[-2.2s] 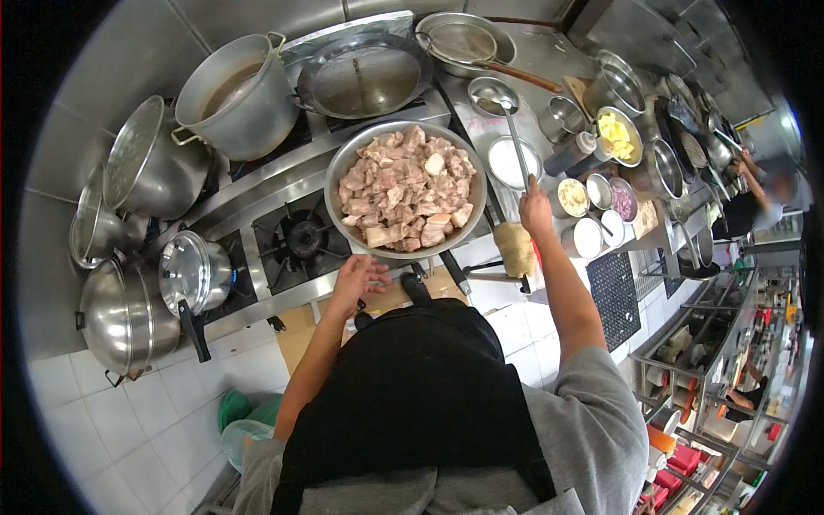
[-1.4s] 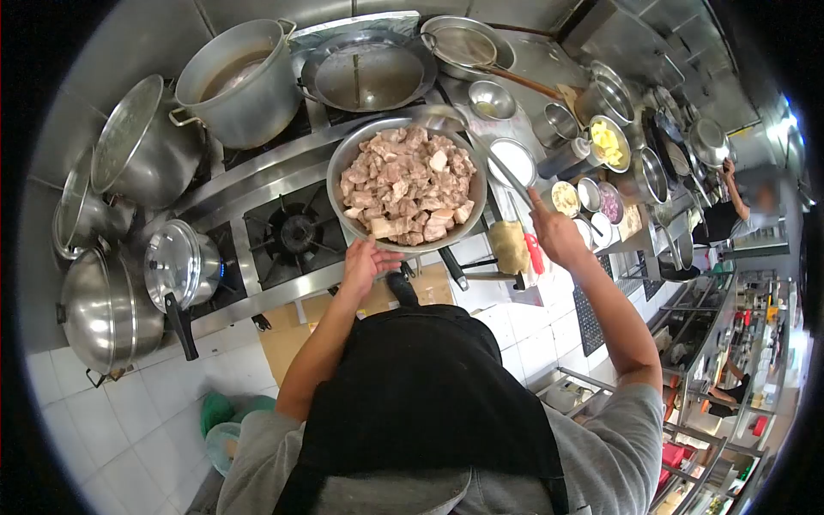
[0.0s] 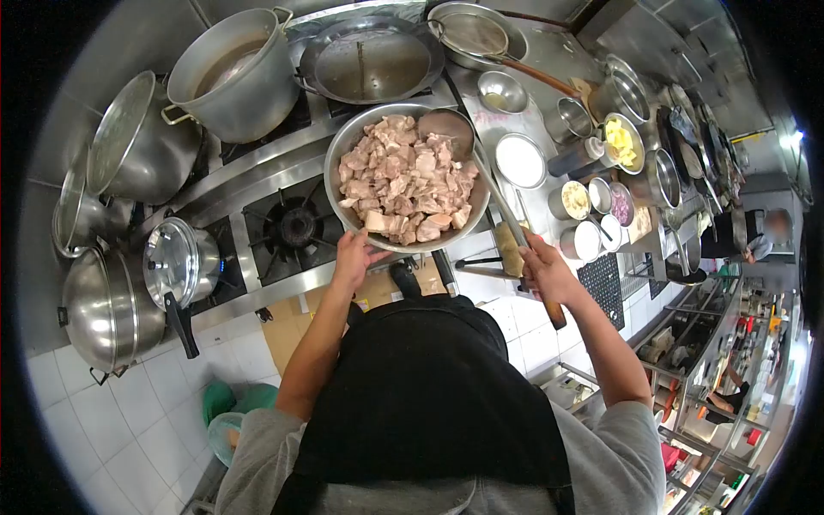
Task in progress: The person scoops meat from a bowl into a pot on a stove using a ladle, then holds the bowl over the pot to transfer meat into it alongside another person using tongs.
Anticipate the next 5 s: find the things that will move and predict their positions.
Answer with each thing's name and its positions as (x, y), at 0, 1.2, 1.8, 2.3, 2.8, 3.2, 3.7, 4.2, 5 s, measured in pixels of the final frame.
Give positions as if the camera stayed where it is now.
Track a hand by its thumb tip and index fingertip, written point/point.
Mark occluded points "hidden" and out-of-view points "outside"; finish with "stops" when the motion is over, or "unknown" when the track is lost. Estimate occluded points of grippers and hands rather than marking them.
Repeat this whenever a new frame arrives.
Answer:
long metal ladle with wooden handle: (491, 184) (496, 180) (511, 192) (499, 190) (508, 188) (509, 205) (496, 197) (491, 189) (536, 159)
left hand: (366, 228)/(372, 224) (363, 227)/(369, 226) (362, 228)/(368, 226) (360, 229)/(367, 226) (361, 230)/(367, 226) (361, 228)/(368, 227) (362, 229)/(370, 228) (344, 243)/(357, 253) (329, 344)/(325, 341)
right hand: (523, 252)/(520, 230) (521, 240)/(526, 213) (534, 257)/(531, 236) (524, 247)/(520, 231) (531, 243)/(524, 228) (527, 262)/(520, 246) (522, 244)/(523, 257) (523, 253)/(513, 235) (545, 221)/(545, 206)

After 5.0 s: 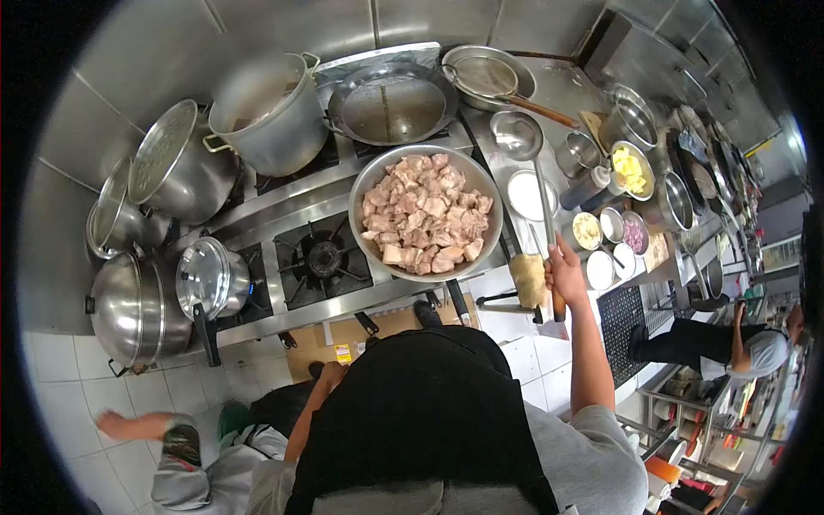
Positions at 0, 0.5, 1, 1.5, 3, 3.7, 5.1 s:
long metal ladle with wooden handle: (541, 191) (529, 185) (531, 226) hidden hidden hidden (624, 326)
left hand: (349, 371)/(345, 368) (362, 359)/(359, 370) (374, 385)/(370, 391) (382, 445)/(389, 452) outside outside/(564, 513) unknown
right hand: (551, 248)/(552, 235) (541, 222)/(545, 201) (536, 198)/(553, 182) (390, 438)/(378, 435) (475, 452)/(469, 449) (506, 468)/(498, 462) (482, 418)/(482, 413)

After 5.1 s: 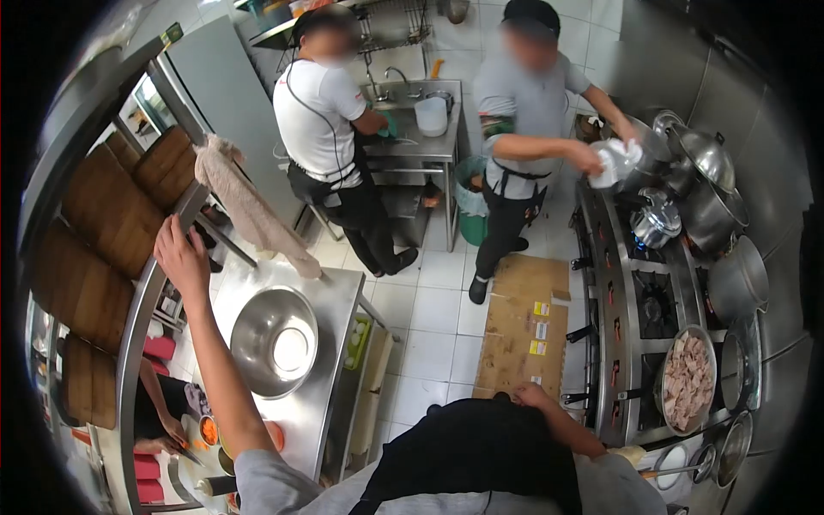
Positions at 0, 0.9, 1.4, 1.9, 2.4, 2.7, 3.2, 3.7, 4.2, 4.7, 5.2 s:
right hand: (512, 395)/(512, 398) (535, 424)/(536, 418) (522, 433)/(525, 431) (526, 437)/(528, 435) (522, 431)/(524, 430) stops

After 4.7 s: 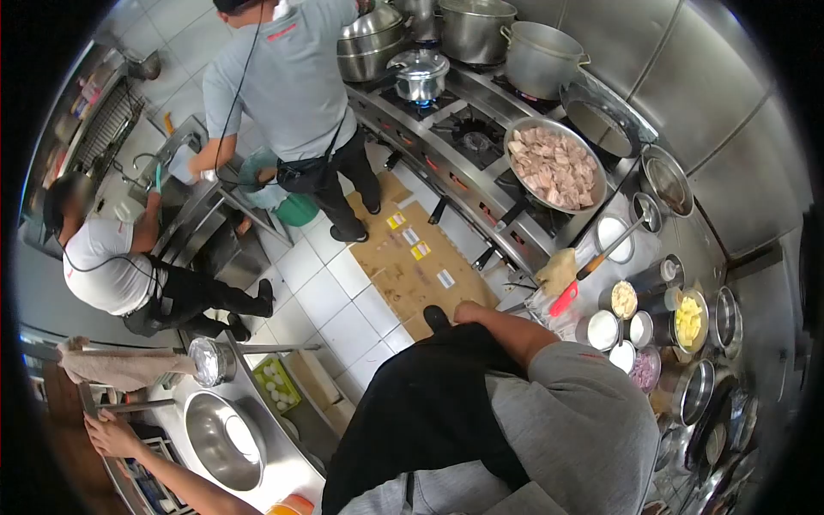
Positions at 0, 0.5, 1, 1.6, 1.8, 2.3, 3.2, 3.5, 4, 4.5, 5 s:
large steel bowl of meat chunks: (555, 165) (555, 165) (555, 165) (555, 165) (555, 165) (555, 165) (555, 164) (554, 166) (555, 156) (554, 160) (561, 119)
left hand: (95, 410)/(83, 412) (94, 411)/(83, 413) (98, 414)/(84, 413) (97, 414)/(82, 413) (96, 413)/(83, 413) (108, 387)/(103, 382) (473, 150)/(476, 161) (503, 126)/(502, 134) (526, 121)/(518, 128) (523, 129)/(512, 131) (529, 97)/(517, 98)
right hand: (455, 321)/(458, 319) (455, 321)/(457, 319) (460, 322)/(462, 318) (454, 322)/(457, 319) (456, 321)/(460, 319) (562, 226)/(558, 219) (589, 206)/(593, 211) (591, 211)/(597, 217) (591, 204)/(600, 211) (591, 210)/(592, 212) (610, 181)/(609, 186)

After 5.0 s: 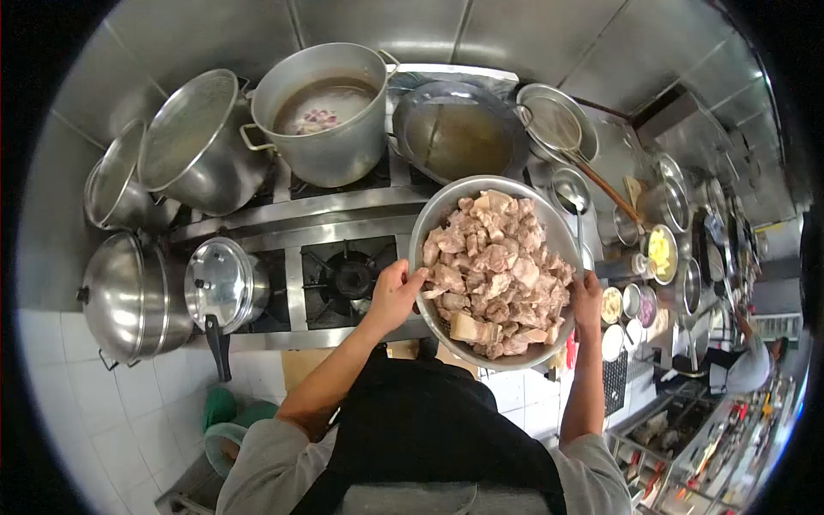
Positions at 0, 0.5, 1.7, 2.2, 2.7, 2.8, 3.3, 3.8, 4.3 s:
long metal ladle with wooden handle: (579, 238) (579, 238) (579, 238) (577, 248) (567, 264) (557, 271) (546, 292) (543, 299) (542, 306)
large steel bowl of meat chunks: (496, 273) (490, 301) (481, 270) stops
left hand: (426, 272)/(410, 285) (429, 294)/(418, 300) (414, 251)/(405, 260) (412, 259)/(408, 268) (428, 298)/(432, 304) (429, 297)/(434, 304) (429, 292)/(434, 291) stops
right hand: (578, 279)/(575, 278) (562, 313)/(561, 315) (541, 284)/(547, 283) (577, 301)/(588, 284) (579, 349)/(592, 323) (571, 346)/(583, 317) (559, 346)/(565, 318) (553, 349)/(555, 325) (557, 352)/(550, 338)

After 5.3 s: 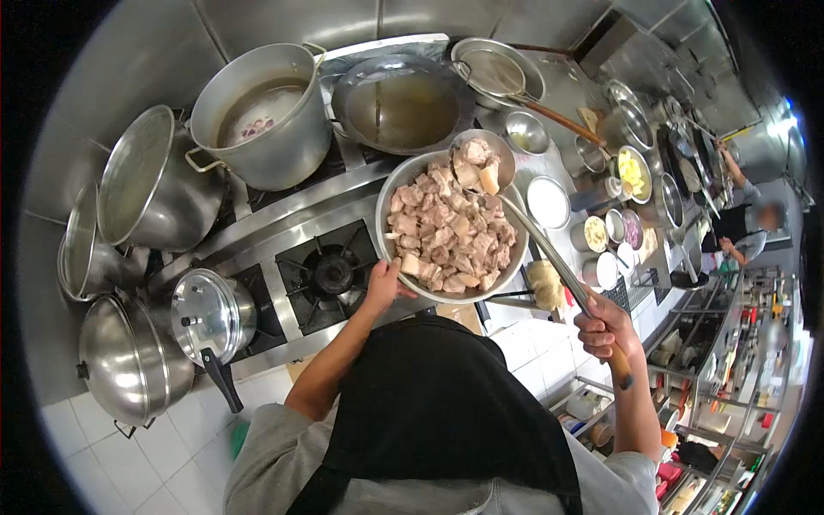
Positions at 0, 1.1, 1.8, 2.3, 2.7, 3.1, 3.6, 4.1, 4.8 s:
long metal ladle with wooden handle: (534, 234) (286, 103) (393, 84) (538, 248) (525, 268) (533, 245) (528, 254) (517, 269) (520, 282)
scoop of meat chunks: (479, 165) (216, 115) hidden hidden hidden hidden hidden hidden hidden
left hand: (398, 259)/(404, 259) (358, 296)/(360, 305) (366, 277)/(368, 279) (396, 262)/(399, 269) (397, 257)/(404, 257) (395, 255)/(399, 256) stops
right hand: (592, 298)/(574, 280) (301, 130)/(302, 125) (463, 166)/(454, 139) (549, 323)/(564, 295) (526, 315)/(535, 300) (553, 300)/(555, 279) (544, 306)/(543, 297) (524, 320)/(529, 317) (538, 320)/(528, 317)

